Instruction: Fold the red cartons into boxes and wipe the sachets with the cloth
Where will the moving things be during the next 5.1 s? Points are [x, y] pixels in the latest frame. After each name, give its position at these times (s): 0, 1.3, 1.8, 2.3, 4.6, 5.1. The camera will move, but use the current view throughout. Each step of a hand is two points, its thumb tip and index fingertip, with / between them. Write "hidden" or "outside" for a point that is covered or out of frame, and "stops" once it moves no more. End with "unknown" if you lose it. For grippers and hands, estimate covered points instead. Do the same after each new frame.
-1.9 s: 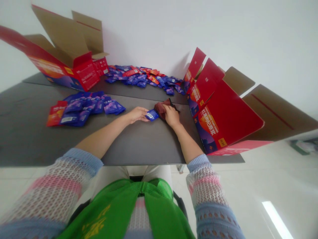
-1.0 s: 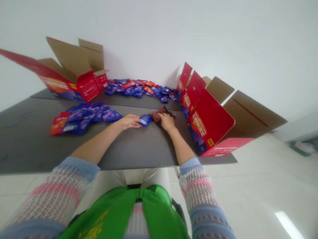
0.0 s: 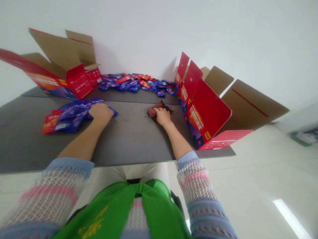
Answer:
brown cloth: [156, 110] [155, 109] [153, 109] [144, 114] [147, 114] [140, 116]
blue sachet: [161, 94] [161, 94] [156, 98] [144, 104] [141, 108] [140, 108]
left hand: [111, 108]/[105, 109] [161, 96]/[161, 90] [155, 102]/[155, 99] [142, 113]/[145, 109] [130, 114]/[137, 110] [131, 113]/[137, 111]
right hand: [155, 114]/[153, 109] [152, 113]/[150, 110] [153, 113]/[150, 109] [146, 112]/[147, 108] [150, 114]/[148, 110] [147, 118]/[140, 115]

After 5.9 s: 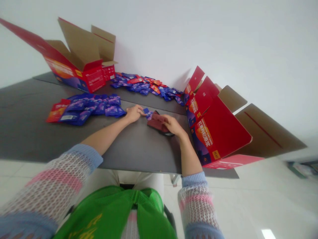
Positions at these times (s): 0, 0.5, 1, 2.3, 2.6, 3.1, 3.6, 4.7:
brown cloth: [158, 123] [150, 119] [152, 121] [158, 118] [165, 116] [155, 126] [155, 117] [155, 121]
blue sachet: [148, 114] [145, 112] [145, 112] [151, 117] [152, 120] [148, 116] [151, 121] [150, 114]
left hand: [138, 115]/[143, 109] [137, 115]/[143, 112] [143, 113]/[143, 109] [155, 129]/[156, 116] [150, 128]/[152, 120] [145, 128]/[149, 123] stops
right hand: [164, 122]/[157, 118] [154, 124]/[149, 115] [156, 124]/[150, 121] [161, 119]/[158, 113] [169, 118]/[166, 109] [159, 130]/[151, 127] [156, 119]/[154, 112] [158, 124]/[151, 117]

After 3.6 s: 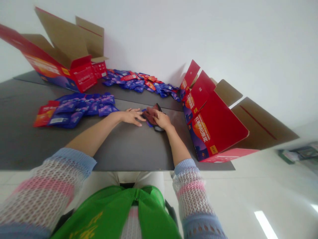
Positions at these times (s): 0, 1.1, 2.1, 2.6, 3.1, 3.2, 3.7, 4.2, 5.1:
brown cloth: [152, 116] [152, 119] [158, 117] [153, 114] [147, 117] [151, 116] [152, 118] [157, 119] [161, 115]
blue sachet: [148, 119] [146, 112] [149, 115] [140, 110] [143, 114] [143, 115] [146, 120] [148, 120] [153, 119]
left hand: [141, 126]/[145, 121] [141, 126]/[144, 123] [158, 127]/[150, 120] [137, 109]/[140, 111] [149, 120]/[149, 118] [149, 121]/[150, 121] [146, 120]/[151, 119] [147, 116]/[151, 122] [155, 125]/[156, 128]
right hand: [153, 117]/[151, 110] [155, 123]/[148, 116] [160, 119]/[157, 114] [158, 115]/[155, 108] [148, 121]/[146, 111] [152, 119]/[150, 112] [155, 119]/[150, 112] [161, 121]/[154, 115] [163, 119]/[157, 113]

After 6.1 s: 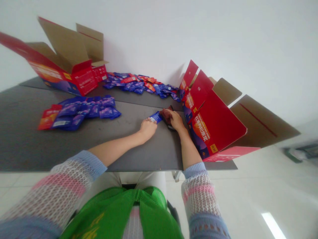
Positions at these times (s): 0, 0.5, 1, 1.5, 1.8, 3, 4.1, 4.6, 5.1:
brown cloth: [167, 116] [150, 117] [159, 114] [153, 118] [158, 115] [161, 118] [161, 126] stops
blue sachet: [156, 118] [154, 119] [152, 120] [152, 120] [152, 120] [153, 123] [111, 101] [98, 103] [99, 109]
left hand: [153, 125]/[154, 123] [153, 126]/[154, 126] [153, 125]/[153, 123] [156, 124]/[159, 125] [153, 126]/[153, 124] [157, 125]/[149, 121] [105, 94]/[105, 94] [103, 111]/[103, 114] [123, 108]/[120, 110]
right hand: [170, 117]/[165, 110] [157, 121]/[147, 114] [161, 119]/[157, 111] [154, 121]/[152, 115] [160, 119]/[160, 108] [164, 122]/[159, 116] [162, 126]/[158, 123] stops

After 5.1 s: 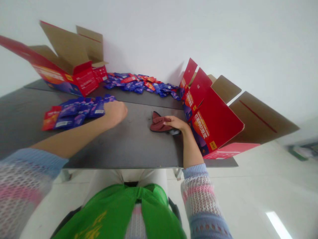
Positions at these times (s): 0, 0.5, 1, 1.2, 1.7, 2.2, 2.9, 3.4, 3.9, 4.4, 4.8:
brown cloth: [160, 123] [157, 120] [163, 109] [162, 111] [159, 113] [160, 113] [158, 115] [147, 119] [151, 119] [158, 113] [147, 117]
blue sachet: hidden hidden hidden hidden [166, 93] [156, 100] [147, 121] [137, 125] [141, 126] [145, 122] [141, 126]
left hand: [125, 107]/[122, 109] [145, 97]/[145, 99] [167, 96]/[163, 87] [174, 100]/[173, 91] [170, 99]/[168, 97] [158, 110]/[159, 103] [145, 128]/[149, 127] [144, 134]/[143, 135] stops
right hand: [162, 124]/[161, 122] [160, 121]/[159, 119] [167, 111]/[166, 107] [164, 113]/[164, 109] [160, 115]/[159, 111] [162, 114]/[162, 110] [161, 114]/[161, 109] [147, 131]/[142, 122] [149, 122]/[144, 114] [163, 113]/[158, 106] [149, 123]/[142, 119]

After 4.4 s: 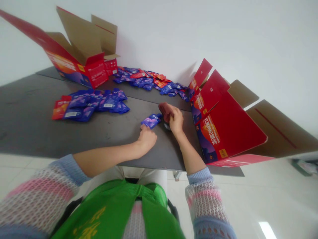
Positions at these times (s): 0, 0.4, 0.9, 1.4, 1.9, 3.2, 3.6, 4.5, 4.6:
brown cloth: [165, 112] [154, 116] [165, 111] [165, 112] [166, 111] [164, 114] [148, 120] [157, 116] [144, 122]
blue sachet: [152, 121] [147, 125] [151, 121] [152, 121] [152, 120] [151, 121] [150, 122] [149, 123] [159, 117]
right hand: [170, 114]/[166, 106] [156, 122]/[148, 117] [169, 115]/[163, 108] [166, 115]/[161, 110] [172, 115]/[163, 107] [168, 116]/[163, 109] [153, 126]/[144, 121] [160, 119]/[156, 108] [150, 126]/[141, 119]

